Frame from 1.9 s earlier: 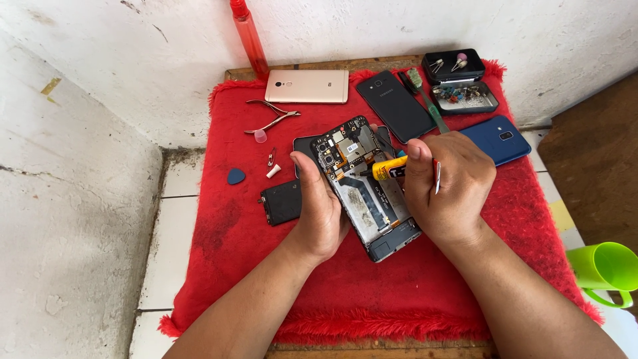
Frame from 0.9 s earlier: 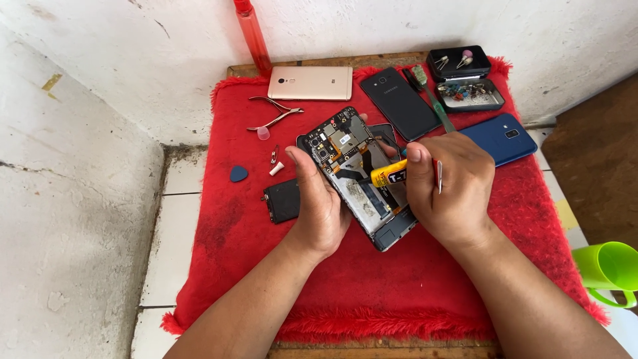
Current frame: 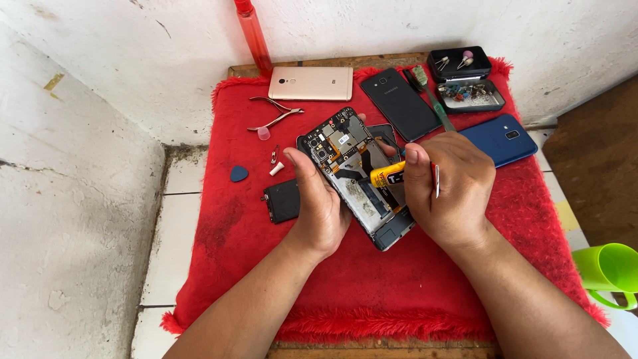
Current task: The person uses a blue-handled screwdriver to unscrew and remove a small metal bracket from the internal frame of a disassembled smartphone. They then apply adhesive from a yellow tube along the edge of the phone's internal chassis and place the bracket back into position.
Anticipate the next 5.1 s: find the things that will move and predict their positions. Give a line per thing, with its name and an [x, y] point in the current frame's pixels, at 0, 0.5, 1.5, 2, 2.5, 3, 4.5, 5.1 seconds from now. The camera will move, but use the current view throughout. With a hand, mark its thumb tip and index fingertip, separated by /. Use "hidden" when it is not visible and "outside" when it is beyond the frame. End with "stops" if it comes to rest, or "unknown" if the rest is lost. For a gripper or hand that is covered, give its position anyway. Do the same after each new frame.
yellow T-7000 adhesive tube: [396, 174] [395, 175] [396, 177] [398, 179] [397, 180] [397, 181] [417, 156] [414, 155]
left hand: [292, 157]/[355, 122] [283, 153]/[380, 140] [278, 158]/[381, 142] [277, 159]/[379, 143] [276, 161]/[365, 128] [277, 161]/[363, 125] [274, 157]/[373, 130] [276, 158]/[375, 130]
right hand: [418, 143]/[414, 177] [412, 147]/[414, 176] [411, 152]/[398, 164] [415, 155]/[398, 166] [412, 155]/[399, 166] [413, 157]/[395, 167] [439, 127]/[443, 164] [434, 127]/[437, 159]

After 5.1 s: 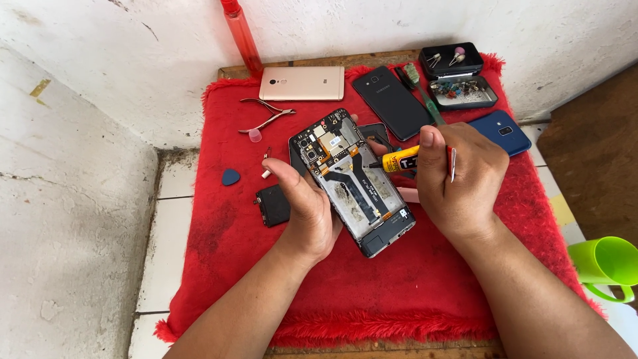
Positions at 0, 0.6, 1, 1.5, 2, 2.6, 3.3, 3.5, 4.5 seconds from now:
left hand: [266, 164]/[367, 133] [265, 164]/[366, 133] [264, 165]/[361, 129] [263, 164]/[362, 130] [263, 163]/[365, 133] [262, 164]/[368, 137] [259, 164]/[355, 121] [260, 162]/[366, 133] [257, 162]/[353, 122]

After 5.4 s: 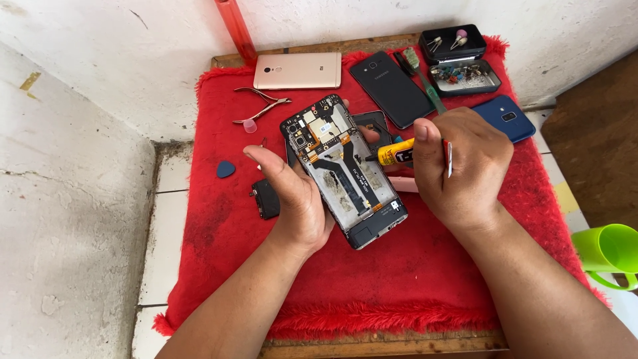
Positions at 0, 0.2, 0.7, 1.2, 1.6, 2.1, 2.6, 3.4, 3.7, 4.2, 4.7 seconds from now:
disassembled smartphone chassis: [344, 172] [344, 171] [344, 170] [342, 170] [341, 170] [342, 173] [339, 168] [341, 173] [342, 173] [342, 172] [326, 162]
yellow T-7000 adhesive tube: [403, 152] [403, 153] [402, 155] [402, 155] [402, 156] [404, 158] [384, 177] [381, 175] [380, 177] [379, 178] [365, 199]
left hand: [249, 153]/[360, 121] [245, 154]/[348, 108] [245, 155]/[345, 106] [242, 153]/[342, 104] [243, 154]/[343, 105] [242, 155]/[355, 118] [275, 174]/[364, 141] [251, 156]/[367, 136] [253, 156]/[366, 136] [255, 157]/[364, 133] [255, 169]/[351, 130]
right hand: [423, 122]/[431, 154] [422, 124]/[428, 158] [422, 124]/[430, 159] [421, 123]/[428, 154] [420, 126]/[430, 160] [423, 125]/[431, 160] [381, 155]/[424, 180] [395, 144]/[404, 178] [392, 148]/[403, 177] [392, 149]/[407, 179] [374, 183]/[407, 203]

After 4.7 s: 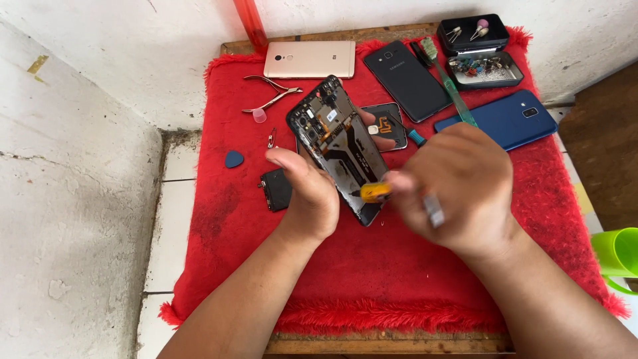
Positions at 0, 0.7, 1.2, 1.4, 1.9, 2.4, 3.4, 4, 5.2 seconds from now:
disassembled smartphone chassis: [341, 152] [395, 255] stops
yellow T-7000 adhesive tube: [382, 191] [479, 68] [421, 110] [429, 109] [398, 110] [384, 123] [375, 127] [393, 150] [402, 156]
small white glue cap: [271, 154] [271, 154] [278, 158] [279, 134] [402, 150] [394, 153] [388, 136] [475, 94] [447, 113]
left hand: [267, 156]/[368, 118] [435, 230]/[378, 246] [282, 164]/[270, 163] [275, 136]/[269, 155] [397, 158]/[407, 142] [393, 161]/[409, 146] [393, 158]/[403, 149] [396, 161]/[396, 102] [402, 165]/[419, 137]
right hand: [394, 174]/[425, 197] [519, 85]/[486, 32] [455, 88]/[409, 128] [456, 89]/[409, 87] [416, 128]/[401, 98] [404, 138]/[393, 116] [386, 162]/[386, 149] [449, 112]/[452, 88] [448, 117]/[449, 96]

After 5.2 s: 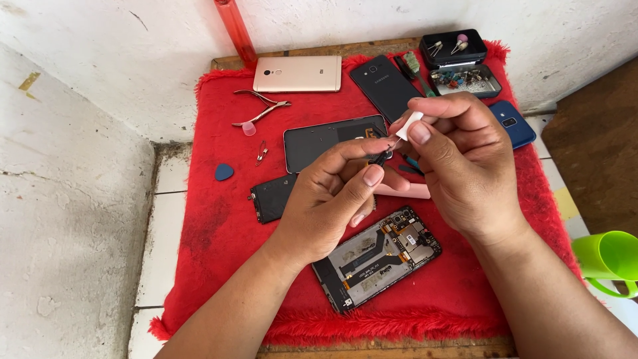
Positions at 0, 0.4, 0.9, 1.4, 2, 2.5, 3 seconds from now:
yellow T-7000 adhesive tube: [375, 165] [375, 162] [376, 160] [348, 179] [332, 173] [343, 176] [350, 145]
small white glue cap: [410, 125] [408, 125] [404, 126] [377, 171] [357, 168] [363, 171] [383, 144]
left hand: [375, 173]/[391, 146] [375, 174]/[390, 149] [373, 171]/[389, 147] [380, 186]/[353, 153] [355, 181]/[330, 153] [365, 190]/[348, 159] [341, 152]/[300, 152]
right hand: [417, 127]/[416, 108] [416, 126]/[416, 108] [409, 130]/[410, 108] [378, 153]/[407, 181] [362, 161]/[383, 192] [363, 151]/[378, 191] [388, 138]/[399, 156]

